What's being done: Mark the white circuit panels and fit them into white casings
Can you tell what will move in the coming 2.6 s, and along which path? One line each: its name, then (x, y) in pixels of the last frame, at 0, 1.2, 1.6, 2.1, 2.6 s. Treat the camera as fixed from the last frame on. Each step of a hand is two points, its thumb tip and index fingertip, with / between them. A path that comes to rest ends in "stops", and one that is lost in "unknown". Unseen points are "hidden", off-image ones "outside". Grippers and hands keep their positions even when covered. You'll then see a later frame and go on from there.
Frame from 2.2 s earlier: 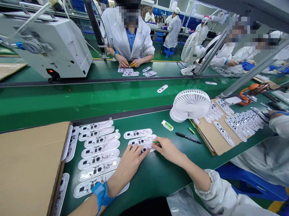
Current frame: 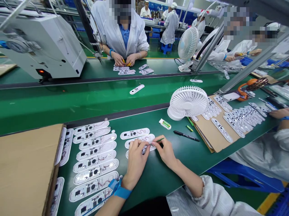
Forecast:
thin green stick tool: (159, 142) (164, 137) (164, 141) hidden hidden
left hand: (148, 145)/(149, 145) (144, 151)/(148, 146) (135, 145)/(139, 139) (124, 154)/(129, 145) (129, 158)/(136, 150)
right hand: (154, 142)/(153, 143) (157, 138)/(157, 139) (157, 140)/(157, 139) (145, 121)/(137, 118) (130, 99)/(131, 98)

